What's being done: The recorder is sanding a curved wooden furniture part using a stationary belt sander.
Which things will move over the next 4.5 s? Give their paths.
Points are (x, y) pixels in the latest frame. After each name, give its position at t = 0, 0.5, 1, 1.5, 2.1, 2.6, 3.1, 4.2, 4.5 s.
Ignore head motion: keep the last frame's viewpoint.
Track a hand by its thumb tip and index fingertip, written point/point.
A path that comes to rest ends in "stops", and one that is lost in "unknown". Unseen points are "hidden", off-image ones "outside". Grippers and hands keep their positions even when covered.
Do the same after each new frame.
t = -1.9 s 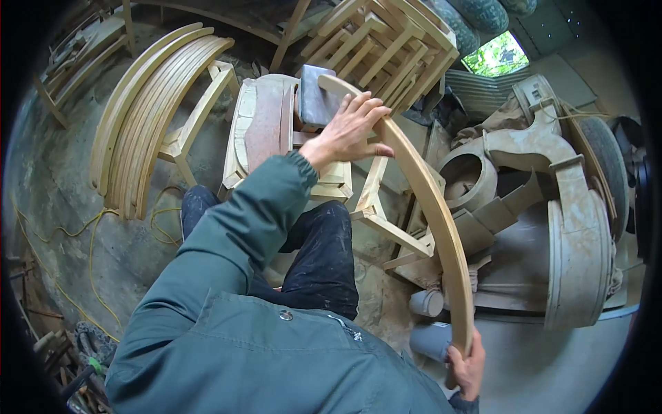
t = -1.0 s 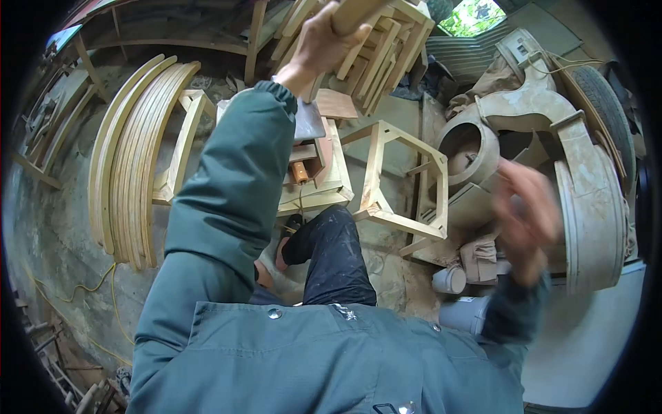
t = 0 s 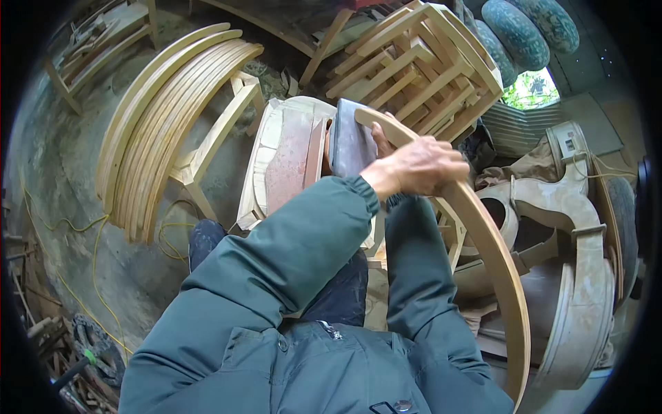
curved wooden chair rail: (486, 233) (428, 97) (396, 75) (391, 108) (390, 108) (371, 180) (376, 183) (382, 259) (394, 306)
left hand: (447, 189)/(456, 177) (471, 87)/(469, 73) (425, 64)/(421, 56) (410, 72)/(392, 37) (423, 29)/outside (386, 107)/(376, 65) (397, 42)/(401, 7) (383, 126)/(380, 85) (381, 168)/(367, 133)
right hand: (353, 146)/(365, 120) (380, 128)/(385, 130) (365, 134)/(380, 146) (373, 181)/(396, 163) (355, 196)/(386, 169) (347, 304)/(366, 281) (351, 267)/(370, 244) (382, 388)/(399, 365) outside

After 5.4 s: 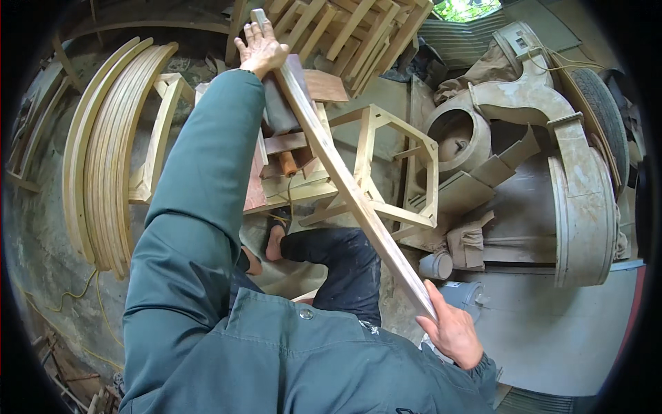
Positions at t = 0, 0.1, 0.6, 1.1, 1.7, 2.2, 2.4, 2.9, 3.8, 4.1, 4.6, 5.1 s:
curved wooden chair rail: (339, 174) (335, 169) (355, 219) (400, 236) (409, 220) (472, 72) (461, 48) (440, 60) (501, 175) (447, 179) (438, 196) (511, 101)
left hand: (281, 45)/(263, 20) (276, 41)/(257, 16) (299, 89)/(278, 58) (355, 182)/(363, 174) (342, 146)/(347, 139) (375, 111)/(366, 95) (374, 97)/(365, 84) (363, 122)/(351, 108) (374, 113)/(373, 98) (348, 99)/(346, 85) (363, 135)/(366, 120) (403, 176)/(393, 151)
right hand: (421, 322)/(432, 281) (413, 317)/(423, 276) (442, 371)/(450, 336) (534, 368)/(548, 331) (435, 254)/(440, 241) (558, 13)/(539, 19) unknown

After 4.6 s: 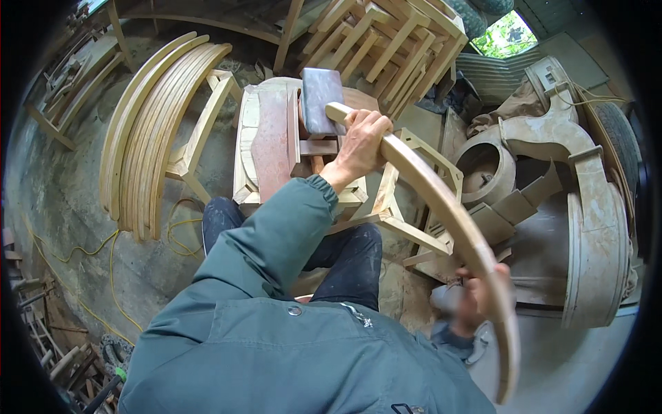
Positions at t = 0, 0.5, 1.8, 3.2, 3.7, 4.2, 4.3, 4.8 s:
curved wooden chair rail: (447, 207) (514, 119) (272, 185) (508, 145) (457, 10) (493, 68) (490, 40) (394, 0)
left hand: (387, 148)/(390, 134) (414, 180)/(408, 157) (244, 141)/(242, 144) (388, 110)/(386, 96) (364, 65)/(361, 58) (386, 79)/(384, 71) (385, 79)/(383, 70) (360, 63)/(354, 55)
right hand: (472, 284)/(494, 263) (517, 215)/(527, 150) (388, 280)/(379, 232) (460, 116)/(470, 107) (415, 9)/(423, 6) (446, 53)/(457, 46) (445, 33)/(453, 28) outside

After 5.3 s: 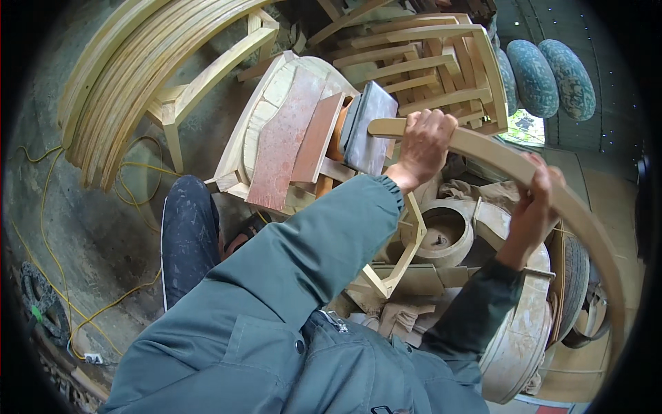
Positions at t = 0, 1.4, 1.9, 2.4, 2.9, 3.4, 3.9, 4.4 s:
curved wooden chair rail: (548, 188) (525, 186) (475, 223) (433, 250) (452, 260) (459, 254) (476, 110) (384, 284)
left hand: (447, 137)/(454, 127) (370, 221)/(365, 173) (372, 295)/(370, 223) (368, 357)/(384, 296) (364, 374)/(379, 316) (317, 320)/(333, 315) (368, 271)/(302, 46) (418, 389)/(453, 342)
right hand: (541, 171)/(542, 165) (545, 178)/(539, 169) (493, 191)/(487, 190) (435, 205)/(430, 206) (452, 211)/(444, 208) (473, 216)/(472, 210) (420, 265)/(432, 257) (350, 295)/(358, 288)

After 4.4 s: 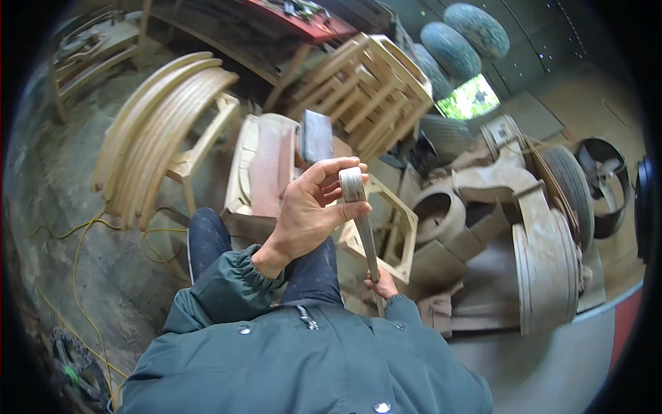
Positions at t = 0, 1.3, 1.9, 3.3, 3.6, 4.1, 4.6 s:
curved wooden chair rail: (365, 230) (368, 262) (356, 219) (367, 223) (375, 227) (443, 199) (451, 171)
left hand: (365, 209)/(355, 161) (317, 195)/(332, 199) (355, 185)/(334, 165) (354, 175)/(346, 161) (359, 179)/(349, 168) (392, 179)/(377, 174) (383, 167)/(380, 153)
right hand: (364, 282)/(368, 274) (412, 317)/(421, 313) (385, 307)/(392, 291) (386, 270)/(387, 241) (397, 269)/(397, 237) (494, 223)/(471, 196) (397, 218)/(409, 198)

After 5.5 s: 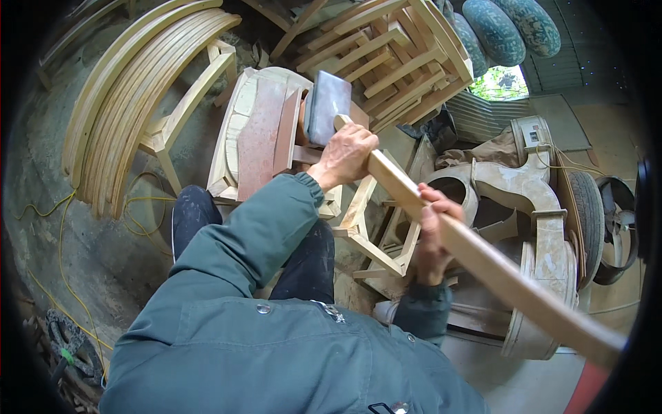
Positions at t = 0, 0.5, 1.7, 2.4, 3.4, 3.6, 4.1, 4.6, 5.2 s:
curved wooden chair rail: (450, 233) (475, 124) (346, 166) (334, 253) (325, 231) (327, 244) (326, 228) (324, 173) (328, 149)
left hand: (372, 158)/(374, 146) (388, 144)/(383, 135) (365, 185)/(364, 152) (335, 187)/(335, 153) (320, 108)/(320, 80) (323, 123)/(324, 95) (318, 101)/(320, 75) (331, 62)/(331, 43) (333, 89)/(337, 66)
right hand: (426, 209)/(437, 203) (481, 106)/(481, 103) (344, 252)/(357, 232) (349, 339)/(361, 317) (349, 320)/(361, 295) (351, 341)/(364, 321) (350, 328)/(364, 306) (344, 268)/(360, 241) (333, 233)/(352, 204)

